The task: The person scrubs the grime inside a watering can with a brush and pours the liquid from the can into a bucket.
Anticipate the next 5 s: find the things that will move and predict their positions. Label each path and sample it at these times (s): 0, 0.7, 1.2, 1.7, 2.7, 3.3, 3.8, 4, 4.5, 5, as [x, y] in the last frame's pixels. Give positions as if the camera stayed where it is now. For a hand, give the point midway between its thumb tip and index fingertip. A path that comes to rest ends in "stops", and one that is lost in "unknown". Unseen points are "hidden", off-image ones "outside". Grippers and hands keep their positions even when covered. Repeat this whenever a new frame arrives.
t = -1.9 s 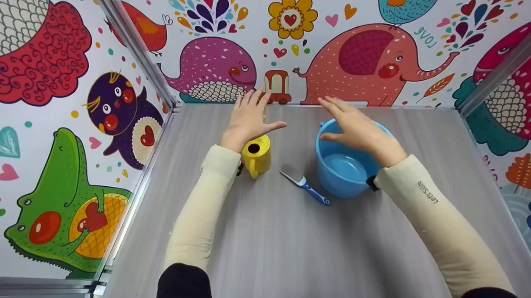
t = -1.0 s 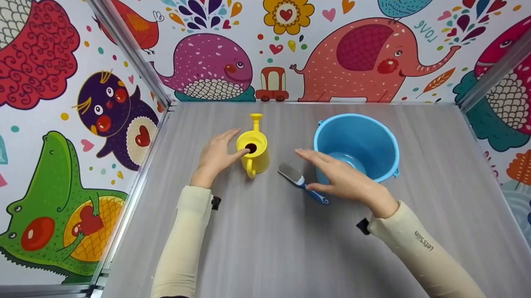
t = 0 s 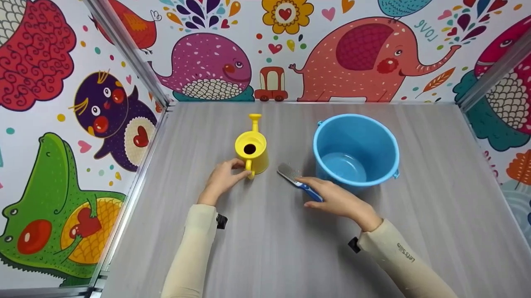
blue-handled scrub brush: [300, 184] [301, 183] [301, 182] [299, 184] [296, 177] [295, 169] [285, 161] [281, 156] [271, 146] [268, 145]
left hand: [248, 172] [251, 176] [255, 174] [256, 173] [257, 172] [261, 171] [266, 174] stops
right hand: [299, 197] [311, 197] [313, 202] [312, 202] [314, 187] [317, 181] [305, 169] [300, 160] [279, 138] [270, 135]

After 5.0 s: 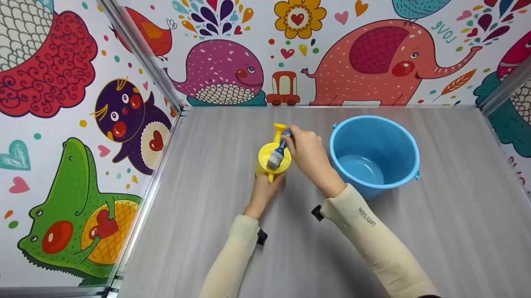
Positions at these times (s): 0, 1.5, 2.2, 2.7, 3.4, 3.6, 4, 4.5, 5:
blue-handled scrub brush: [280, 151] [277, 153] [277, 158] [277, 161] [279, 162] [280, 160] [283, 160] [288, 159] [287, 163]
right hand: [283, 141] [279, 148] [275, 159] [274, 166] [278, 165] [281, 161] [284, 159] [286, 159] [283, 166]

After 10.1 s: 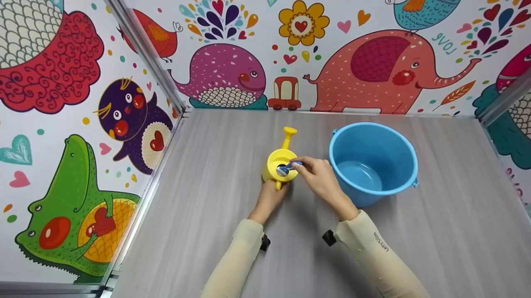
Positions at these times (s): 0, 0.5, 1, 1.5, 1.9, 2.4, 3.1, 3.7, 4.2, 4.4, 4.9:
right hand: [292, 166] [289, 168] [286, 175] [287, 175] [288, 176] [294, 170] [294, 169] [287, 175] [288, 177] [289, 177] [297, 177]

